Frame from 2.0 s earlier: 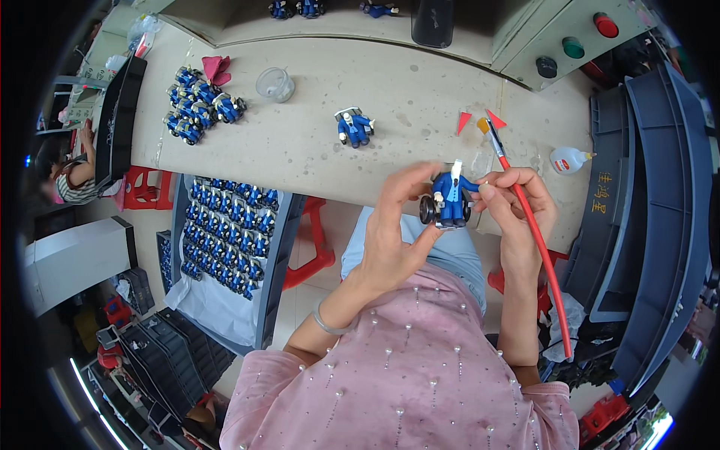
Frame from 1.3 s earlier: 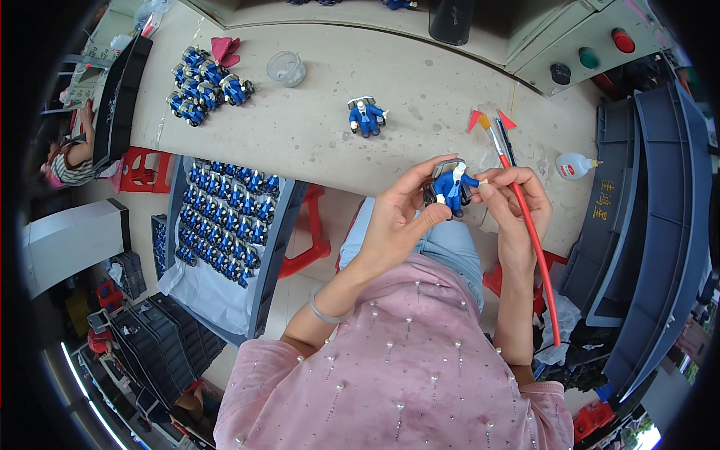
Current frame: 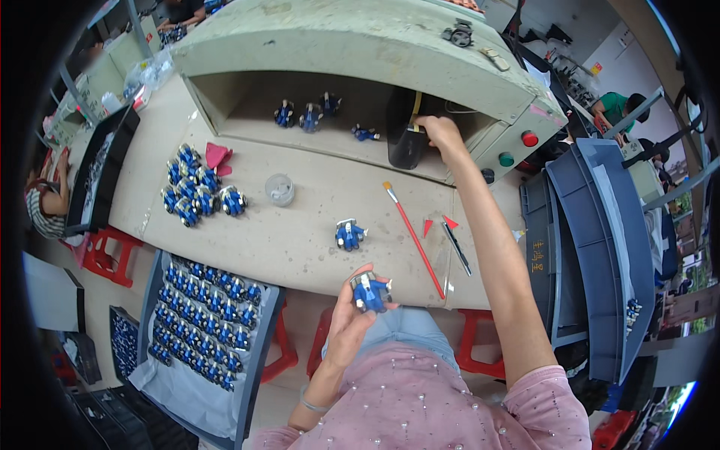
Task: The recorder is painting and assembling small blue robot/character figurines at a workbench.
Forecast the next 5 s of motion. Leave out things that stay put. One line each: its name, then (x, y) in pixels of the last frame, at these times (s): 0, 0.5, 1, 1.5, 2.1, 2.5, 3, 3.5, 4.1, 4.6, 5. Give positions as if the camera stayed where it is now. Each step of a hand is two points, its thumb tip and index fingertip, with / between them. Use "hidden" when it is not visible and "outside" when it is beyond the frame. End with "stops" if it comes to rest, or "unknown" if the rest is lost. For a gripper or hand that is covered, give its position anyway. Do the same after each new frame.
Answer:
blue-suited wheelchair figurine: (370, 294) (374, 270) (380, 261) (376, 263) (379, 263) (383, 265) (384, 269) (382, 266) (399, 270) (405, 273) (426, 299)
small piece of yellowish tape: hidden hidden hidden hidden (420, 127) (420, 126) (421, 128) (435, 176) (405, 253) (427, 262) hidden
left hand: (374, 309)/(368, 266) (379, 284)/(370, 242) (393, 277)/(376, 233) (389, 280)/(367, 235) (390, 281)/(369, 237) (396, 284)/(371, 239) (396, 288)/(375, 245) (399, 286)/(370, 241) (407, 291)/(391, 243) (423, 298)/(398, 247) (434, 325)/(426, 266)
right hand: (417, 117)/(423, 129) (431, 120)/(440, 128) (424, 130)/(429, 133) (426, 131)/(438, 126) (427, 143)/(425, 147) (419, 132)/(420, 137) (422, 135)/(426, 136) (439, 182)/(435, 183) (402, 269)/(404, 270) (416, 274)/(431, 270) (432, 302)/(435, 283)

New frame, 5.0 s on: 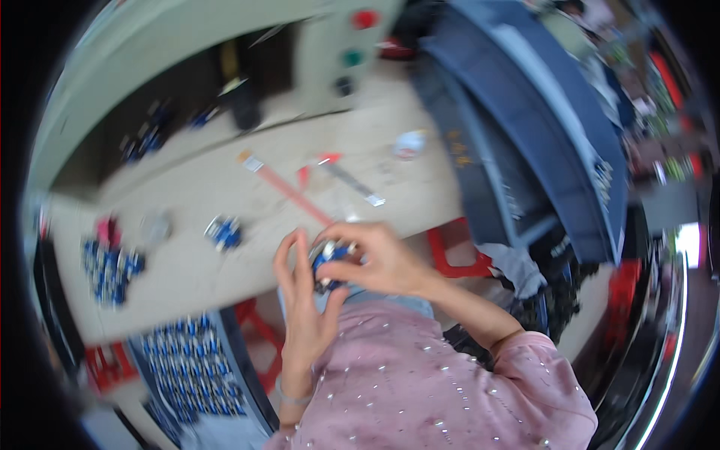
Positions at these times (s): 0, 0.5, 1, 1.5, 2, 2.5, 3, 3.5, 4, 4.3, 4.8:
blue-suited wheelchair figurine: (331, 263) (517, 207) (477, 154) (484, 152) (478, 166) hidden hidden hidden hidden hidden hidden
blue-suited wheelchair figurine: (225, 233) (225, 233) (225, 233) (225, 233) (225, 233) (225, 233) (229, 230) (303, 264) (321, 259) stops
left hand: (351, 291)/(303, 233) (403, 283)/(360, 208) (370, 270)/(332, 217) (350, 265)/(324, 220) (343, 261)/(319, 219) (246, 263)/(197, 248) (249, 236)/(212, 213) (311, 275)/(295, 234) (357, 280)/(296, 233) stops
right hand: (331, 270)/(326, 245) (533, 192)/(517, 199) (497, 142)/(492, 145) (499, 143)/(495, 147) (489, 151)/(486, 154) (506, 169)/(504, 166) (455, 211)/(445, 198) (327, 247)/(318, 245) (343, 244)/(336, 240) stops

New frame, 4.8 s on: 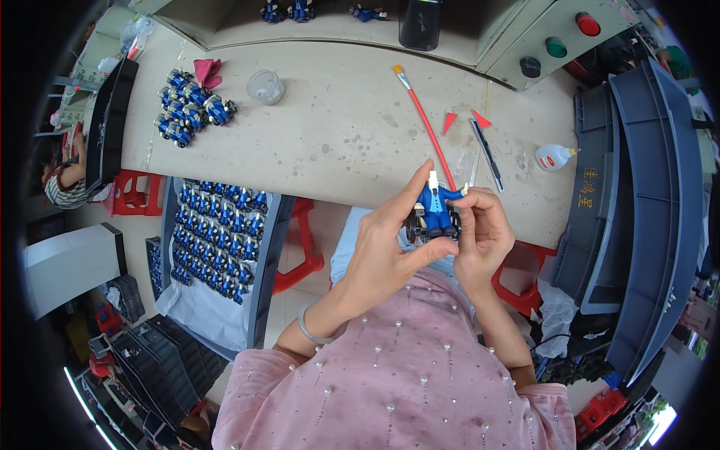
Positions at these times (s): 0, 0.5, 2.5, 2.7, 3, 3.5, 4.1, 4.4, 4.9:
blue-suited wheelchair figurine: (435, 208) (436, 208) (351, 103) stops
blue-suited wheelchair figurine: hidden hidden hidden (693, 268) (402, 146) (392, 131) stops
blue-suited wheelchair figurine: hidden hidden hidden (680, 294) (400, 178) (399, 168) (392, 170) (400, 186) (404, 189)
red-handled paintbrush: (431, 132) (431, 132) (431, 132) (431, 132) (431, 132) (431, 132) (508, 161) (568, 222) (550, 183)
left hand: (456, 254)/(425, 167) (457, 252)/(428, 167) (357, 160)/(317, 120) (416, 219)/(395, 161) (399, 209)/(377, 148) (408, 182)/(377, 140) (402, 196)/(381, 162) (419, 216)/(403, 174) (401, 207)/(413, 190)

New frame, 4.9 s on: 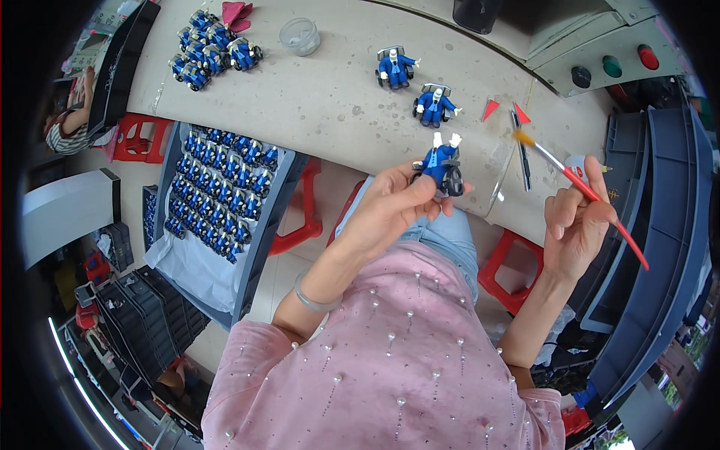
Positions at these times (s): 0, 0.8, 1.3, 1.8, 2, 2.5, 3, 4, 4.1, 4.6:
blue-suited wheelchair figurine: (440, 168) (432, 168) (447, 172) (454, 173) (456, 174) (457, 177) (453, 175) (448, 176) stops
red-handled paintbrush: (591, 196) (608, 228) (592, 230) (536, 223) (539, 221) (531, 223) (524, 218) (603, 204) (603, 204) (591, 253)
left hand: (436, 187)/(447, 171) (380, 156)/(460, 166) (414, 158)/(469, 175) (475, 205)/(442, 179) (478, 209)/(440, 179) (482, 212)/(440, 180) (470, 201)/(448, 178) (473, 210)/(446, 145) (472, 209)/(445, 144) (458, 202)/(446, 139)
right hand: (618, 209)/(582, 162) (600, 240)/(546, 196) (551, 185)/(545, 178) (493, 186)/(502, 181) (498, 181)/(508, 178) (489, 187)/(501, 185) (485, 185)/(496, 185) (549, 190)/(522, 184) (550, 188)/(523, 185) (528, 202)/(520, 199)

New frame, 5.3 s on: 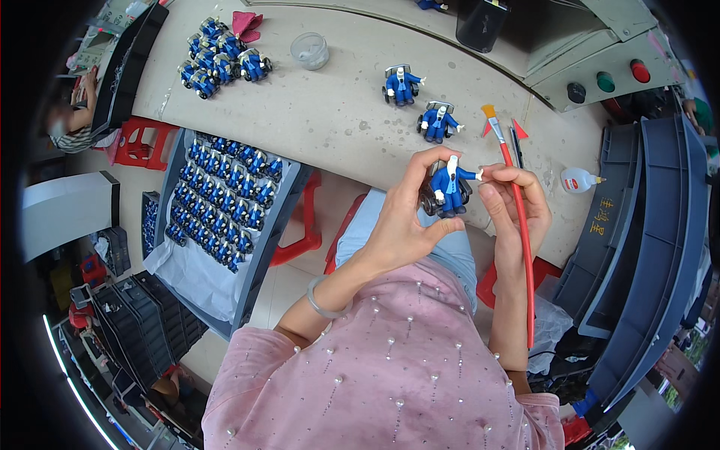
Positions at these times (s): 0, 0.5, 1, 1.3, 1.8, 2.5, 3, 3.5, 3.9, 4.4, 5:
blue-suited wheelchair figurine: (449, 187) (453, 191) (452, 187) (450, 189) (447, 190) (423, 176) (422, 185) (420, 187) (430, 190) (444, 207) (446, 214)
red-handled paintbrush: (523, 220) (525, 219) (513, 222) (512, 222) (517, 225) (531, 246) (550, 268) (589, 185) (522, 139) stops
left hand: (464, 225)/(450, 156) (472, 236)/(453, 157) (458, 205)/(455, 154) (449, 184)/(452, 171) (442, 184)/(447, 176) (427, 181)/(427, 148) (426, 186)/(429, 154) (422, 187)/(426, 160) (432, 190)/(437, 167) (444, 207)/(437, 172) (444, 211)/(449, 190)
right hand: (484, 188)/(495, 170) (488, 184)/(497, 173) (474, 201)/(489, 192) (477, 193)/(486, 187) (474, 184)/(486, 174) (489, 228)/(483, 195) (464, 243)/(480, 214) (503, 191)/(508, 205) (496, 152)/(506, 154) (456, 183)/(459, 172) (461, 186)/(460, 179)

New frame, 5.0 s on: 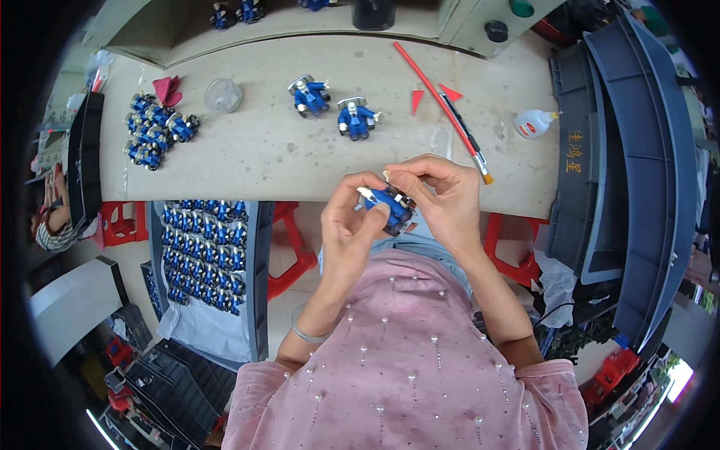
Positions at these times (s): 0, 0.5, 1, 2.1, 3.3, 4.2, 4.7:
blue-suited wheelchair figurine: (389, 208) (403, 197) (398, 202) (398, 211) (403, 212) (405, 204) (416, 218)
small white glue bottle: (534, 123) (535, 122) (487, 221) (463, 228) (464, 234) (527, 144) (526, 147)
left hand: (386, 206)/(384, 183) (397, 197)/(398, 171) (396, 205)/(396, 178) (398, 215)/(401, 188) (402, 216)/(407, 192) (406, 210)/(401, 178) (416, 216)/(420, 194)
right hand: (395, 176)/(394, 168) (526, 120)/(541, 115) (485, 231)/(482, 208) (446, 240)/(465, 209) (442, 244)/(466, 212) (518, 147)/(529, 130) (445, 226)/(447, 207)

